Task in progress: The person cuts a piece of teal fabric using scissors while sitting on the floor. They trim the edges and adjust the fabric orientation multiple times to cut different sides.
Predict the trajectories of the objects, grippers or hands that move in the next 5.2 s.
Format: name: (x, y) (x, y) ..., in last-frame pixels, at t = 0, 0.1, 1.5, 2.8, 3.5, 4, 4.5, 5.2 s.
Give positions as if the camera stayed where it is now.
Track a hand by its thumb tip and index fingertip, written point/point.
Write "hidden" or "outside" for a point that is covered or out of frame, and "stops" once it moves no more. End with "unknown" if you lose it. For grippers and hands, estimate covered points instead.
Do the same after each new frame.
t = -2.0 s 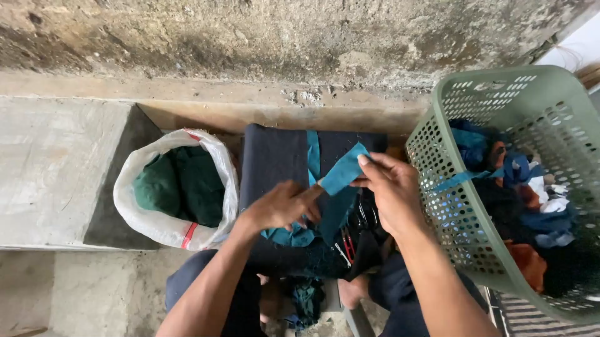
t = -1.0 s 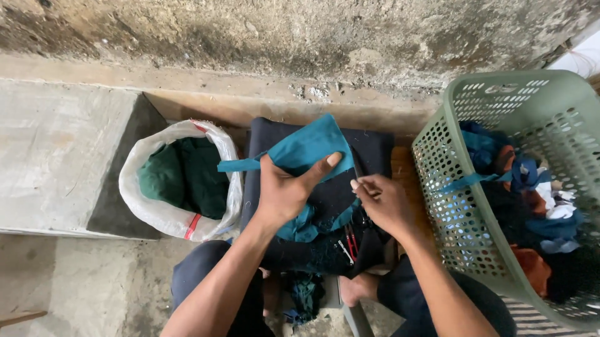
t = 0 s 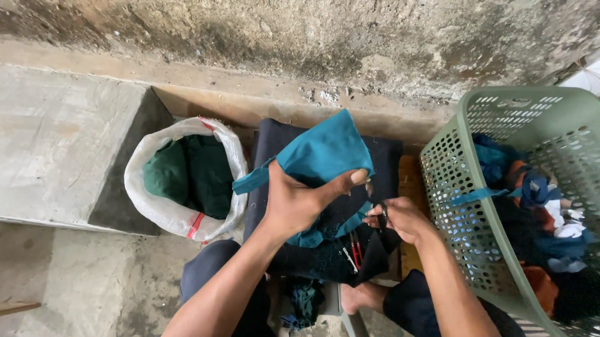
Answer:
large black tailor scissors: (371, 192) (378, 188) (387, 217) stops
right hand: (370, 211)/(371, 212) (373, 211)/(376, 204) (379, 292)/(373, 248) (380, 293)/(376, 255) (403, 240)/(387, 251) (405, 240)/(389, 253) (407, 252)/(393, 261) (392, 274)/(385, 260)

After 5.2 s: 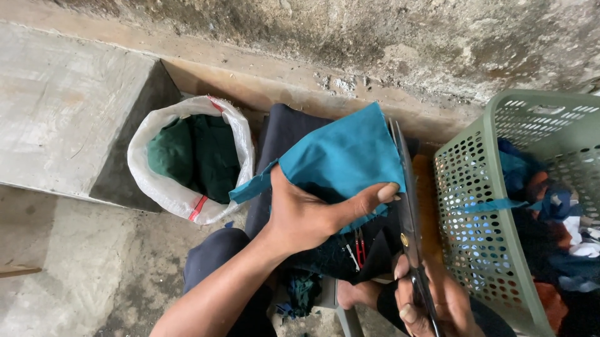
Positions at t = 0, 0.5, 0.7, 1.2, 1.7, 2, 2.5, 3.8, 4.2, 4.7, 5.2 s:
teal fabric piece: (343, 156) (362, 167) (383, 182) (382, 181) (354, 166) (337, 161) (334, 158) (358, 168) (415, 212) (412, 187) (386, 169)
large black tailor scissors: (409, 229) (458, 210) (529, 192) (555, 182) (457, 219) (407, 229) (403, 227) (465, 211) (570, 182) (546, 188) (507, 195)
left hand: (390, 191)/(370, 165) (400, 209)/(381, 165) (417, 228)/(402, 180) (418, 222)/(400, 185) (403, 212)/(382, 193) (385, 204)/(361, 173) (386, 200)/(366, 184) (402, 217)/(380, 175) (446, 271)/(440, 242) (419, 229)/(418, 207) (425, 213)/(407, 189)
right hand: (405, 289)/(398, 271) (424, 285)/(424, 255) (442, 244)/(461, 231) (436, 222)/(473, 219) (423, 303)/(416, 240) (391, 323)/(376, 261) (387, 315)/(377, 264) (429, 296)/(421, 253) (448, 229)/(485, 222) (444, 242)/(481, 236) (449, 265)/(459, 224)

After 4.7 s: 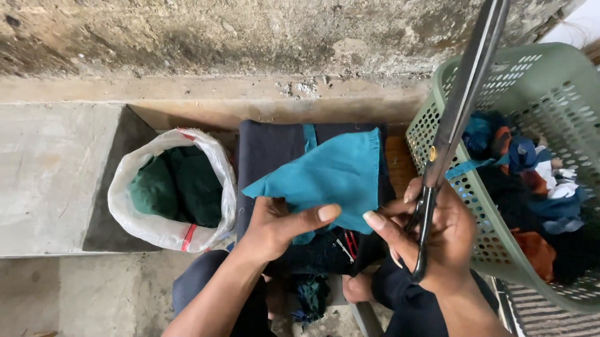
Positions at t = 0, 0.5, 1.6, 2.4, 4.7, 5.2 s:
teal fabric piece: (330, 176) (292, 166) (264, 168) (261, 169) (254, 172) (276, 166)
large black tailor scissors: (442, 150) (413, 163) (360, 219) (360, 219) (370, 217) (376, 215)
left hand: (337, 213)/(337, 193) (329, 198)/(316, 180) (305, 212)/(308, 187) (307, 208)/(304, 188) (300, 193)/(293, 178) (282, 199)/(313, 189)
right hand: (372, 219)/(401, 206) (376, 239)/(385, 200) (350, 292)/(345, 252) (353, 296)/(349, 255) (360, 292)/(356, 240) (384, 252)/(366, 233)

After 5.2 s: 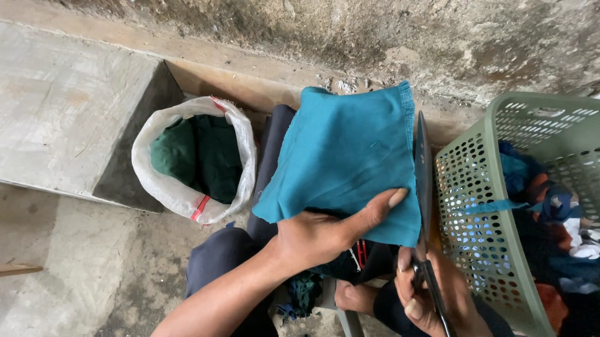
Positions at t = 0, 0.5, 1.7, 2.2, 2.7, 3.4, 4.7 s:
left hand: (344, 195)/(385, 193) (394, 205)/(390, 187) (400, 200)/(388, 183) (399, 206)/(392, 184) (401, 209)/(397, 185) (404, 202)/(395, 187) (403, 202)/(393, 184)
right hand: (423, 271)/(407, 248) (429, 250)/(409, 248) (428, 245)/(412, 250) (401, 309)/(402, 260) (409, 310)/(401, 259) (427, 271)/(410, 255) (414, 288)/(411, 246)

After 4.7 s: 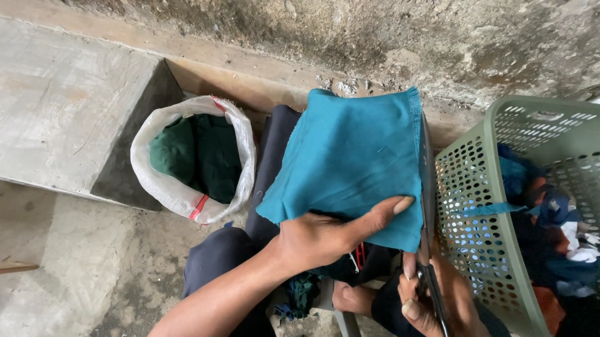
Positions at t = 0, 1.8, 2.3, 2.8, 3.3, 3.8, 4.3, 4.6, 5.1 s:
teal fabric piece: (353, 163) (351, 161) (350, 159) (348, 159) (345, 156) (344, 154) (343, 151) (347, 154) (401, 187)
large black tailor scissors: (426, 234) (425, 233) (425, 232) (424, 231) (422, 230) (421, 229) (420, 229) (430, 230) (549, 191)
left hand: (405, 203)/(395, 186) (362, 213)/(394, 203) (378, 228)/(396, 202) (393, 205)/(390, 191) (387, 207)/(389, 195) (365, 206)/(385, 188) (394, 197)/(379, 190) (400, 201)/(381, 185) (435, 236)/(396, 238)
right hand: (414, 289)/(411, 248) (425, 270)/(416, 251) (434, 253)/(422, 247) (399, 301)/(406, 260) (403, 297)/(404, 265) (404, 294)/(407, 273) (412, 282)/(414, 270) (433, 255)/(416, 251) (444, 239)/(475, 233)

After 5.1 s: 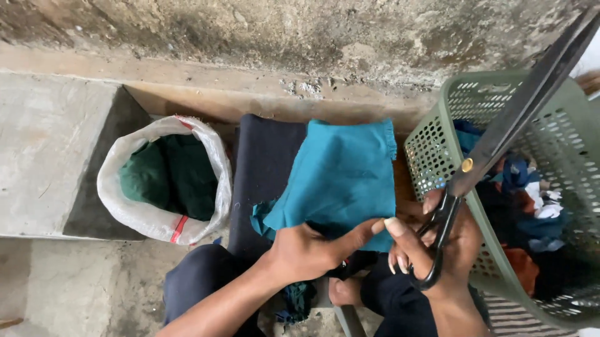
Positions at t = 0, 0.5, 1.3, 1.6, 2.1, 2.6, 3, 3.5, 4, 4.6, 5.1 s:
teal fabric piece: (341, 182) (333, 174) (334, 239) (344, 235) (332, 249) (304, 322) outside outside (298, 258) (256, 192) (263, 190)
large black tailor scissors: (474, 164) (457, 168) (462, 177) (446, 180) (452, 176) (441, 232) (464, 323) (451, 319) (425, 272) (386, 230) (398, 233)
left hand: (376, 224)/(343, 231) (293, 204)/(300, 206) (293, 205)/(316, 205) (334, 231)/(309, 224) (317, 216)/(287, 233) outside outside outside (342, 288)/(333, 265) (292, 206)/(288, 198) (297, 204)/(293, 191)
right hand: (393, 223)/(420, 213) (383, 228)/(413, 220) (407, 244)/(431, 225) (410, 247)/(426, 227) (409, 245)/(426, 226) (403, 314)/(426, 282) outside outside (430, 295)/(410, 306) (389, 272)/(376, 257) (407, 242)/(386, 261)

